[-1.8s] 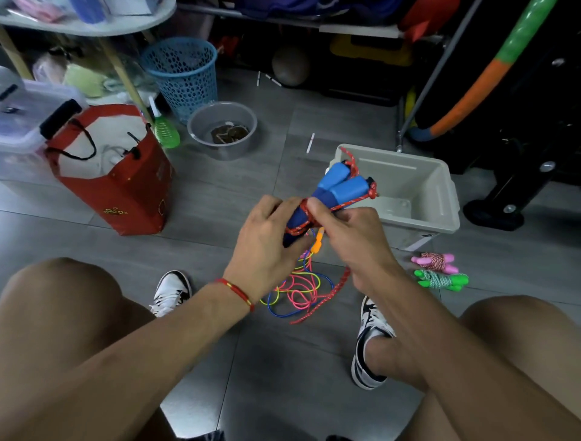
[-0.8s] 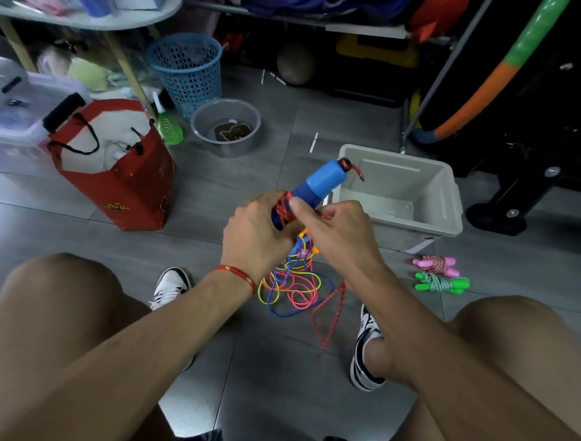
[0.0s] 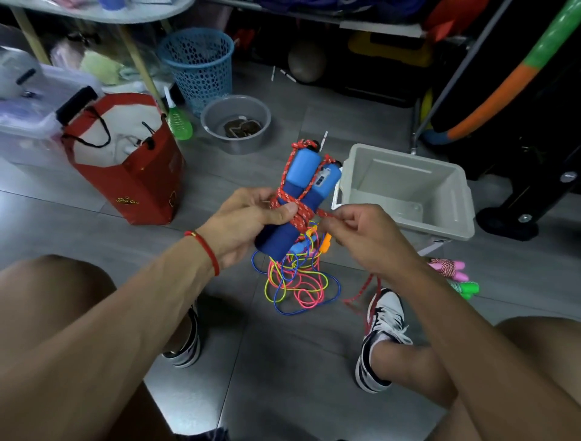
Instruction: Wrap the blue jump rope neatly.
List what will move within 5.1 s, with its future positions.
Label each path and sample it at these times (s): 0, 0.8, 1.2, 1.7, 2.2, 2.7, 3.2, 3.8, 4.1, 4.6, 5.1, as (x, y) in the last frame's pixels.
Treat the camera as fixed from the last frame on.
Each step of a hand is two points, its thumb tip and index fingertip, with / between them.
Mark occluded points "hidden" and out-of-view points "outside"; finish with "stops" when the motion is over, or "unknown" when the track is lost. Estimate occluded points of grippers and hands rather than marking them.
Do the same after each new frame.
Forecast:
blue-handled jump rope with red cord: (296, 202) (310, 204) (293, 207) (295, 192) (316, 201) (300, 192) (318, 187) (317, 196) (311, 188) (313, 190) (313, 196)
left hand: (295, 213)/(300, 206) (300, 199)/(302, 189) (297, 218)/(299, 201) (301, 215)/(293, 205) (310, 208)/(309, 191) (314, 217)/(300, 208) (328, 218)/(316, 191) (326, 215)/(336, 218) (319, 209)/(311, 199) (318, 222)/(295, 201) (312, 212)/(324, 214)
right hand: (318, 217)/(321, 230) (317, 193)/(328, 226) (305, 216)/(312, 228) (318, 201)/(323, 229) (313, 199)/(320, 218) (321, 209)/(322, 226) (322, 178)/(329, 202) (330, 182)/(325, 202) (332, 193)/(327, 206) (306, 197)/(324, 230) (326, 206)/(317, 198)

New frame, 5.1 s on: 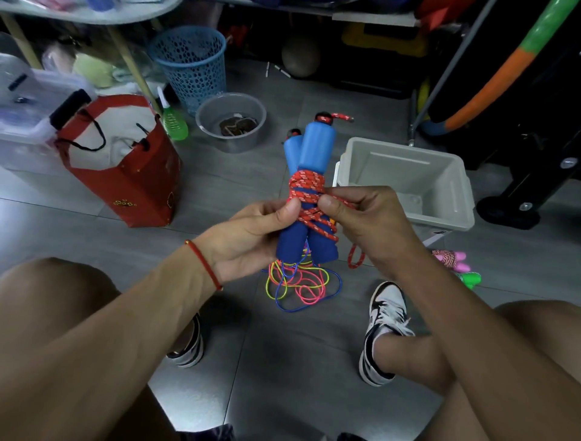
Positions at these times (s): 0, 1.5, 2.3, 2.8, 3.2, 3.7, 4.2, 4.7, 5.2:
blue-handled jump rope with red cord: (308, 191) (301, 193) (304, 188) (298, 185) (294, 185) (291, 182) (287, 186) (288, 181) (291, 173)
left hand: (306, 207)/(320, 209) (307, 211)/(292, 211) (310, 222)/(310, 203) (304, 220)/(303, 200) (303, 220)/(299, 201) (295, 209)/(295, 196) (292, 206)/(293, 204) (291, 196)/(295, 191) (295, 191)/(299, 187)
right hand: (320, 200)/(312, 193) (322, 201)/(318, 211) (315, 191)/(323, 189) (303, 201)/(306, 183) (310, 199)/(309, 178) (306, 191)/(306, 187) (303, 191)/(301, 192) (302, 187)/(298, 192) (300, 187)/(297, 184)

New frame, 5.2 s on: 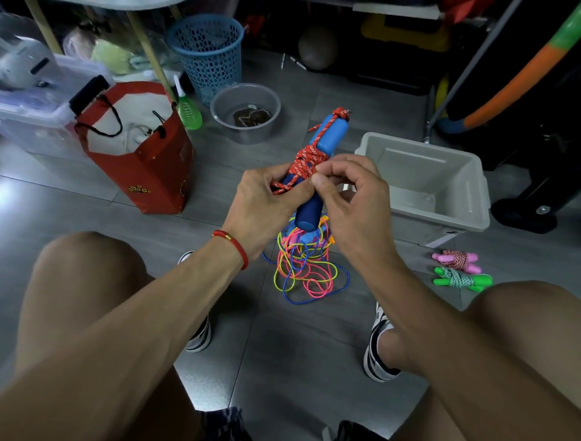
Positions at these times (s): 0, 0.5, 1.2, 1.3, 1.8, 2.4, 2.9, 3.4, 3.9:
blue-handled jump rope with red cord: (310, 164) (307, 161) (319, 160) (319, 159) (311, 159) (317, 155) (319, 147) (374, 151) outside
left hand: (314, 181)/(317, 177) (307, 181)/(309, 175) (311, 181)/(314, 166) (314, 183)/(316, 169) (301, 169)/(293, 168) (297, 164)/(289, 162) (288, 155)/(288, 157) (346, 161)/(349, 157) (454, 224)/(463, 215)
right hand: (318, 177)/(316, 174) (326, 167)/(322, 179) (323, 165)/(313, 178) (322, 165)/(313, 180) (307, 176)/(314, 152) (310, 171)/(337, 137) (312, 167)/(342, 131) (365, 155)/(376, 155) outside

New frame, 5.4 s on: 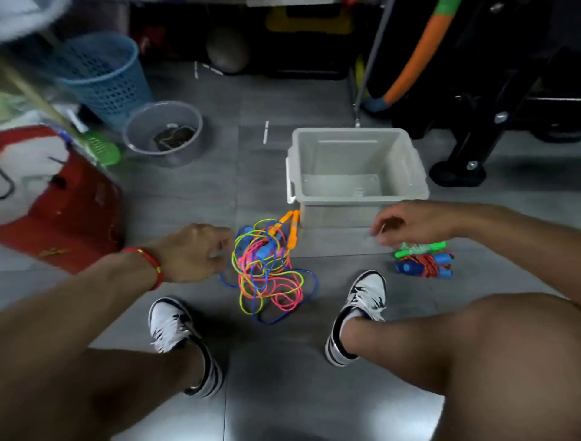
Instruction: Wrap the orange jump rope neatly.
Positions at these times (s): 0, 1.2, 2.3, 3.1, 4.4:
orange-handled jump rope with yellow cord: (266, 255) (266, 255) (241, 259) (223, 235) (225, 215)
pink jump rope: (274, 275) (274, 275) (274, 275) (294, 256) (300, 250)
blue jump rope with blue cord: (263, 259) (263, 259) (263, 259) (286, 265) (298, 255)
left hand: (231, 264)/(228, 255) (228, 239)/(236, 232) (188, 269)/(198, 285) (159, 298)/(159, 325) (151, 243)/(167, 254)
right hand: (378, 241)/(374, 238) (306, 249)/(299, 250) (278, 243)/(294, 250) (269, 184)/(268, 190) (265, 211)/(274, 216)

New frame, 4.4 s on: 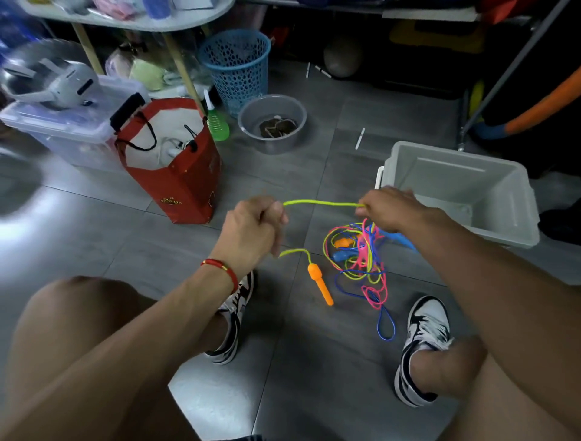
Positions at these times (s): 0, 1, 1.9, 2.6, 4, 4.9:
orange-handled jump rope with yellow cord: (320, 206) (312, 197) (318, 187) (318, 241) (315, 180) (312, 163)
pink jump rope: (369, 259) (347, 261) (349, 256) (342, 242) (372, 222) (373, 238)
blue jump rope with blue cord: (365, 264) (348, 270) (350, 264) (343, 258) (361, 237) (356, 240)
left hand: (273, 211)/(283, 224) (301, 180)/(303, 202) (310, 173)/(315, 198) (352, 233)/(332, 207) (304, 239)/(302, 236) (274, 154)/(278, 176)
right hand: (359, 211)/(367, 218) (349, 221)/(364, 225) (338, 203)/(355, 213) (333, 188)/(347, 195) (369, 140)/(386, 149) (397, 184)/(401, 188)

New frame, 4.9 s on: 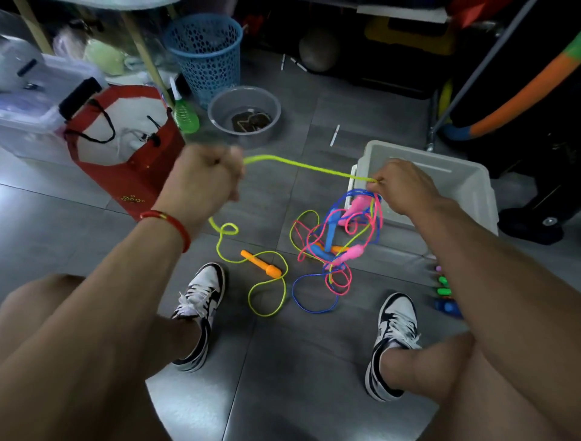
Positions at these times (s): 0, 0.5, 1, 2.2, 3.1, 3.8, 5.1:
orange-handled jump rope with yellow cord: (281, 164) (288, 239) (278, 246) (287, 254) (273, 231) (286, 242) (292, 246)
pink jump rope: (347, 236) (319, 256) (327, 236) (324, 229) (320, 244) (330, 237) (337, 253)
blue jump rope with blue cord: (330, 238) (315, 267) (316, 248) (322, 251) (322, 249) (332, 249) (329, 266)
left hand: (239, 155)/(243, 180) (316, 220)/(310, 208) (276, 155)/(279, 182) (301, 162)/(303, 181) (200, 128)/(217, 145) (327, 187)/(308, 170) (305, 148)/(311, 171)
right hand: (368, 186)/(372, 190) (309, 196)/(311, 197) (344, 181)/(346, 188) (330, 184)/(342, 183) (334, 209)/(344, 212) (325, 176)/(344, 173) (350, 221)/(368, 223)

